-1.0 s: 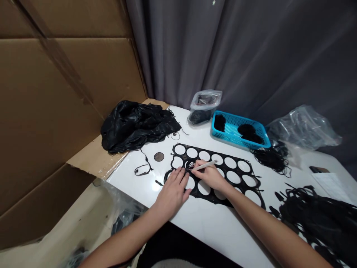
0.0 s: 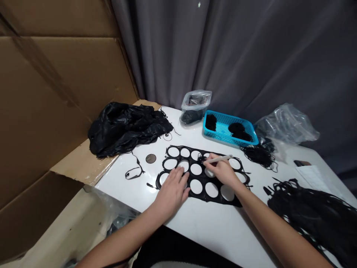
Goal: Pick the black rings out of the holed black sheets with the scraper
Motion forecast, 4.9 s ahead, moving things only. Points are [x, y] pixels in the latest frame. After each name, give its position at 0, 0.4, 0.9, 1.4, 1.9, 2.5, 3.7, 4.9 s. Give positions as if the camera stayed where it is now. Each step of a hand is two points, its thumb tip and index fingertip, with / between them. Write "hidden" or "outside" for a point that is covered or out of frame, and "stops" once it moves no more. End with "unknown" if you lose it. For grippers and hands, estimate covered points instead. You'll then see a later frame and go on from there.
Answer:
white pen-shaped scraper: [218, 159] [212, 169] [210, 174] [237, 151] [242, 163] [236, 168] [235, 153] [293, 153]
small bunch of thin black rings: [202, 159] [196, 169] [196, 169] [221, 150] [230, 158] [218, 171] [231, 149] [275, 154]
left hand: [188, 188]/[190, 175] [193, 191]/[195, 177] [193, 191]/[196, 177] [192, 190]/[195, 178] [218, 212]/[221, 191] [210, 197]/[211, 181] [210, 198]/[211, 182] [201, 213]/[206, 197]
right hand: [205, 161]/[211, 166] [199, 172]/[205, 176] [199, 174]/[203, 179] [226, 149]/[229, 154] [236, 158]/[239, 154] [218, 170]/[224, 174] [232, 154]/[232, 159] [274, 152]/[277, 157]

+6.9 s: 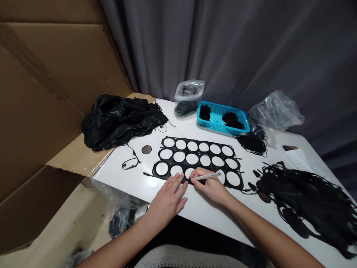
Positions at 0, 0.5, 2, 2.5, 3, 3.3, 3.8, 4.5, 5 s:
white pen-shaped scraper: [207, 176] [213, 165] [203, 147] [177, 169] [171, 189] [203, 142] [224, 158] [256, 182] [270, 184]
small bunch of thin black rings: hidden [203, 161] [188, 150] [160, 173] [160, 174] [183, 147] hidden hidden hidden
left hand: [184, 197]/[189, 183] [183, 196]/[188, 183] [172, 198]/[175, 184] [162, 195]/[163, 180] [162, 195]/[163, 182] [160, 193]/[162, 181] [160, 183]/[162, 177] [216, 179]/[216, 180] [228, 185]/[231, 182]
right hand: [194, 178]/[196, 185] [208, 163]/[204, 165] [189, 149]/[190, 153] [166, 176]/[168, 181] [164, 184]/[161, 185] [187, 144]/[190, 149] unknown

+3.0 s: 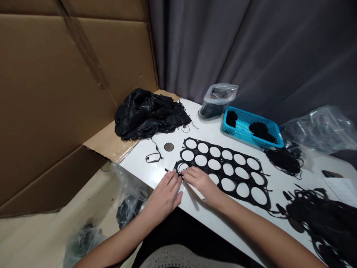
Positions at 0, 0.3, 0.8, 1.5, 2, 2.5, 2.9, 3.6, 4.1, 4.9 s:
white pen-shaped scraper: [193, 188] [232, 147] [254, 167] [290, 201] [309, 208] [293, 207] [312, 181] [284, 179] [269, 180] [279, 164]
black sheet with round holes: [221, 168] [221, 166] [222, 162] [221, 160] [227, 161] [223, 162] [222, 161] [220, 162] stops
small bunch of thin black rings: [182, 170] [208, 148] hidden hidden hidden hidden hidden hidden hidden hidden
left hand: [181, 192]/[183, 179] [180, 190]/[182, 178] [182, 179]/[183, 174] [239, 188]/[238, 189] [254, 197]/[258, 195] [248, 206]/[261, 198] [246, 206]/[259, 199] [251, 199]/[260, 189] [249, 199]/[259, 189] [251, 184]/[254, 171]
right hand: [185, 181]/[182, 182] [213, 146]/[216, 151] unknown

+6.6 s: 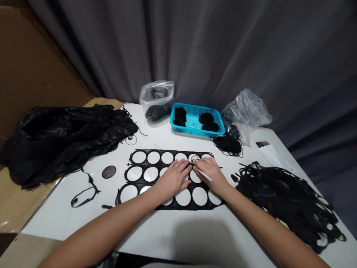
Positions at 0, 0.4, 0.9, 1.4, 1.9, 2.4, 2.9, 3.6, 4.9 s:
white pen-shaped scraper: [202, 173] [237, 140] [215, 178] [214, 181] [231, 152] [223, 203] [220, 210] [248, 174] [204, 208]
small bunch of thin black rings: hidden hidden [197, 176] [197, 176] [223, 151] [200, 197] [200, 197] [233, 167] [183, 202]
left hand: [190, 180]/[193, 167] [189, 181]/[193, 167] [189, 201]/[196, 185] [189, 202]/[197, 186] [189, 204]/[196, 188] [188, 222]/[197, 208] [188, 221]/[198, 208] [186, 223]/[197, 208] [172, 228]/[182, 212]
right hand: [196, 168]/[192, 168] [225, 139]/[227, 144] [199, 179]/[202, 185] [199, 181]/[200, 185] [223, 152]/[222, 156] [204, 201]/[206, 207] [203, 206]/[201, 210] [234, 168]/[234, 173] [185, 207]/[185, 211]

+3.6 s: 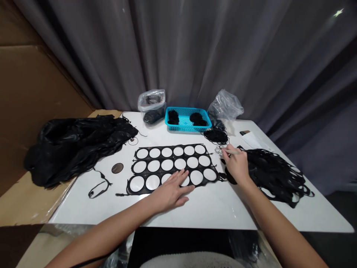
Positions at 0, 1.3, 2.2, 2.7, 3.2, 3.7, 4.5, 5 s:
white pen-shaped scraper: [231, 153] [199, 183] [217, 149] [201, 161] [201, 169] [198, 155] [192, 169] [204, 138]
small bunch of thin black rings: [220, 150] [182, 182] [202, 153] [184, 175] [184, 172] hidden hidden hidden
left hand: [187, 199]/[195, 187] [176, 205]/[183, 191] [174, 206]/[182, 192] [184, 175]/[186, 154] [185, 169]/[183, 156] [177, 183]/[178, 172] [175, 187]/[180, 173] [177, 184]/[180, 171]
right hand: [220, 151]/[221, 155] [184, 185]/[185, 189] [206, 151]/[208, 155] [188, 167]/[197, 169] [197, 174]/[200, 175] [186, 159]/[192, 162] [181, 172]/[181, 175] [193, 141]/[198, 145]

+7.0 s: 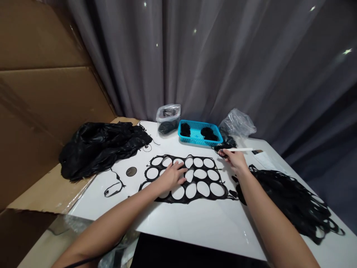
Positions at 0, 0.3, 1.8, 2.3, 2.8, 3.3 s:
white pen-shaped scraper: [237, 150] [221, 155] [196, 150] [188, 168] [188, 178] [215, 152]
left hand: [185, 178]/[188, 170] [188, 168]/[190, 161] [172, 179]/[177, 170] [173, 190]/[176, 181] [173, 195]/[176, 183] [173, 195]/[176, 183]
right hand: [220, 148]/[223, 150] [207, 155]/[209, 155] [193, 150]/[192, 154] [179, 171]/[184, 176] [177, 180]/[181, 185] [202, 151]/[204, 155]

